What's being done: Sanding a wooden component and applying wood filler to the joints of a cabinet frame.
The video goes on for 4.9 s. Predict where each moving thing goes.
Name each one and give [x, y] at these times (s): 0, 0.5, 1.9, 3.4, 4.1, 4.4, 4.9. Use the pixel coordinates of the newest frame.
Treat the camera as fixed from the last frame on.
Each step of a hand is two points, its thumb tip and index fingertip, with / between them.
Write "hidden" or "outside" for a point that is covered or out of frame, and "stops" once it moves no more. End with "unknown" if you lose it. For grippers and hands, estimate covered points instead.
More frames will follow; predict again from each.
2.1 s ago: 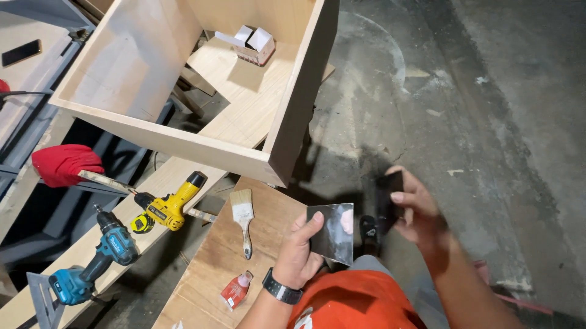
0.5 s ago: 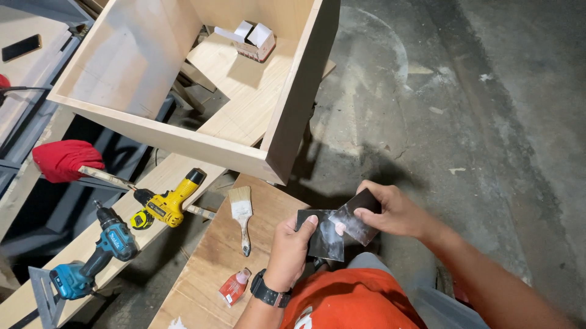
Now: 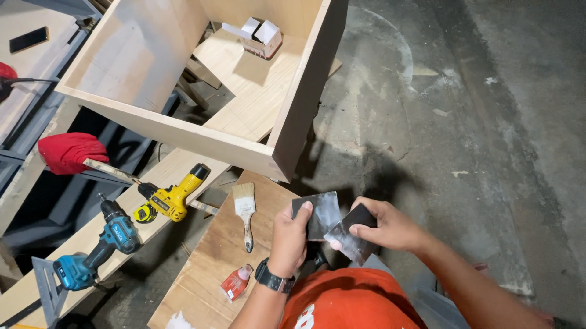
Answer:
square metal putty scraper with pink filler: [318, 216] [317, 213] [329, 231] [314, 239] [312, 247] [307, 247] [320, 249]
metal putty scraper with black grip: [353, 235] [344, 227] [377, 199] [344, 232] [344, 237] [338, 243] [351, 246]
left hand: [308, 203]/[314, 207] [303, 205]/[309, 203] [324, 208]/[328, 206] [305, 222]/[309, 223] [303, 230]/[306, 231] [299, 233]/[303, 230] [309, 235]/[312, 238]
right hand: [353, 229]/[357, 224] [354, 244]/[345, 230] [377, 200]/[374, 182] [366, 238]/[335, 237] [362, 238]/[333, 244] [362, 249]/[332, 251] [378, 252]/[345, 257]

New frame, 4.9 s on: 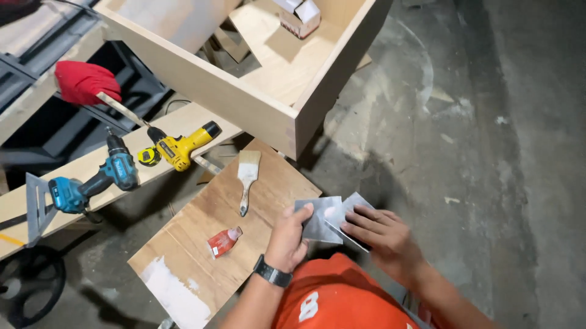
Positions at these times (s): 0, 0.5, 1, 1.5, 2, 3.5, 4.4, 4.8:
square metal putty scraper with pink filler: [319, 219] [309, 240] [273, 280] [155, 311] outside outside outside outside
metal putty scraper with black grip: [352, 219] [354, 228] [298, 272] [205, 328] [164, 226] [194, 264] [162, 222] [160, 240]
left hand: [311, 204]/[313, 207] [295, 231]/[297, 225] [259, 272]/[270, 277] [137, 309]/[152, 314] [172, 325]/outside outside outside outside
right hand: [375, 230]/[344, 227] [397, 248]/[357, 237] [331, 266]/[297, 273] [221, 316]/outside [172, 221]/[168, 225] [204, 268]/[194, 264] [175, 231]/[176, 229] [165, 244]/[156, 232]

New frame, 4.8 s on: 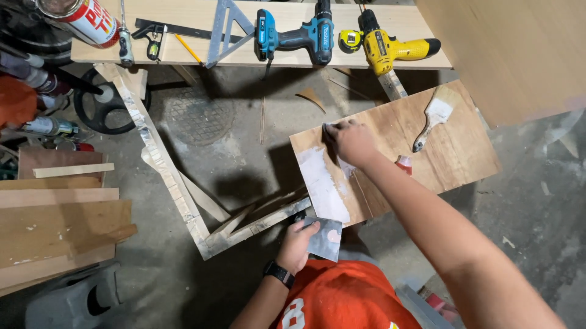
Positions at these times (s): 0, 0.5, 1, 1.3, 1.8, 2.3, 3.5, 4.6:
square metal putty scraper with pink filler: [323, 239] [324, 239] [322, 238] [322, 235] [321, 235] [320, 232] [319, 226] [327, 235]
metal putty scraper with black grip: [331, 133] [339, 130] [363, 102] [342, 123] [343, 144] [364, 200] [388, 196] [369, 201]
left hand: [319, 223]/[304, 220] [318, 222]/[304, 221] [316, 221]/[304, 223] [316, 220]/[303, 219] [315, 220]/[303, 218] [314, 219]/[317, 217] [323, 207]/[316, 208] [325, 221]/[324, 223]
right hand: [336, 140]/[326, 123] [346, 141]/[333, 127] [374, 111]/[361, 94] [352, 138]/[341, 110] [348, 158]/[331, 144] [382, 214]/[355, 202] [384, 195]/[367, 186] [377, 210]/[360, 201]

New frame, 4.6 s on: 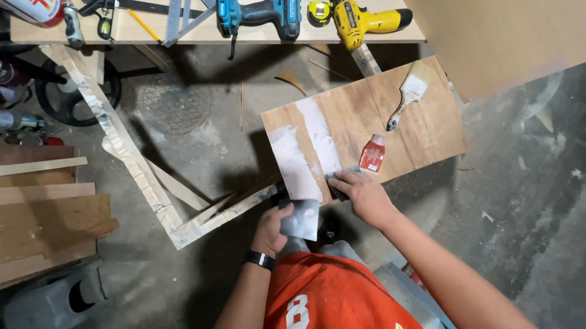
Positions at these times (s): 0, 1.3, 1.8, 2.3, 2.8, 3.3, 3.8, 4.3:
square metal putty scraper with pink filler: [299, 218] [290, 210] [288, 207] [293, 221] [304, 211] [304, 208] stops
metal putty scraper with black grip: [341, 182] [312, 127] [332, 182] [365, 189] [345, 189] [336, 176] [341, 191] [362, 193]
left hand: [296, 204]/[297, 206] [283, 197]/[282, 199] [282, 193]/[282, 194] [283, 212]/[286, 213] [292, 201]/[297, 197] stops
right hand: [348, 191]/[331, 183] [325, 135]/[313, 131] [341, 188]/[329, 184] [368, 193]/[361, 181] [351, 201]/[333, 191] [353, 178]/[330, 172] [347, 195]/[332, 197] [368, 203]/[349, 196]

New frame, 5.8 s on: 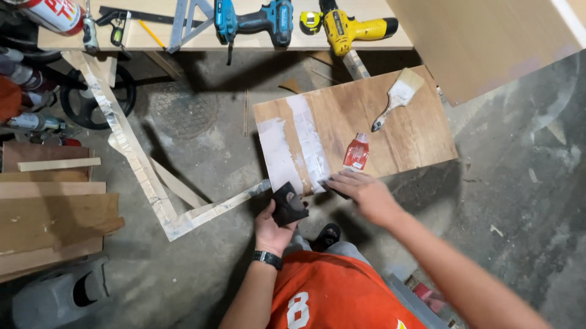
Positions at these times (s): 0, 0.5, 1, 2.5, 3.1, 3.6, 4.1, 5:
square metal putty scraper with pink filler: [288, 205] [276, 202] [274, 201] [256, 227] [281, 232] [288, 232] stops
metal putty scraper with black grip: [336, 187] [310, 147] [331, 223] [254, 130] [266, 135] [272, 175] [271, 116] [260, 147]
left hand: [274, 197]/[282, 193] [261, 194]/[268, 191] [258, 192]/[266, 190] [235, 192]/[257, 204] [277, 196]/[281, 194] [285, 197]/[286, 193] stops
right hand: [353, 194]/[328, 185] [322, 147]/[302, 142] [344, 226]/[330, 227] [270, 129]/[251, 135] [279, 141]/[261, 135] [284, 178]/[263, 169] [277, 132]/[272, 115] [272, 157]/[249, 150]

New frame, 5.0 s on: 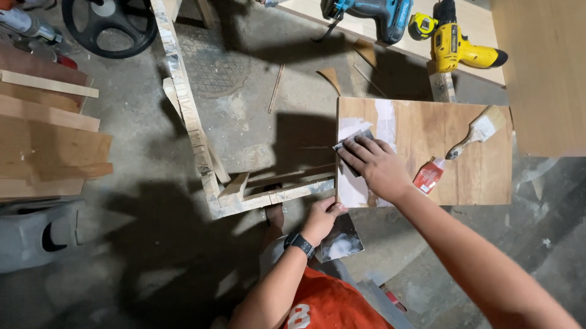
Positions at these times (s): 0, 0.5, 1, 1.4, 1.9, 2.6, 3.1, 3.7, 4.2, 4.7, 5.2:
square metal putty scraper with pink filler: [341, 239] [341, 238] [341, 238] [341, 238] [337, 241] [339, 240] [340, 241] [340, 240] [328, 244] [350, 233] [364, 242]
metal putty scraper with black grip: [353, 149] [330, 157] [349, 136] [355, 168] [360, 165] [350, 149] [358, 194] [344, 144] [390, 213] [370, 256] hidden
left hand: [344, 203]/[342, 198] [344, 202]/[340, 198] [344, 202]/[341, 197] [344, 203]/[342, 197] [342, 207]/[341, 199] [342, 205]/[340, 197] [341, 206]/[341, 198] [342, 205]/[341, 197] [336, 220]/[327, 220] [337, 224]/[340, 222] [350, 228]/[349, 218]
right hand: [362, 163]/[340, 150] [344, 173]/[317, 165] [364, 148]/[338, 137] [365, 178]/[342, 170] [382, 178]/[353, 160] [364, 162]/[339, 145] [377, 208]/[342, 186] [360, 158]/[338, 146] [388, 222]/[384, 203] [379, 282]/[370, 273] [391, 274]/[371, 248]

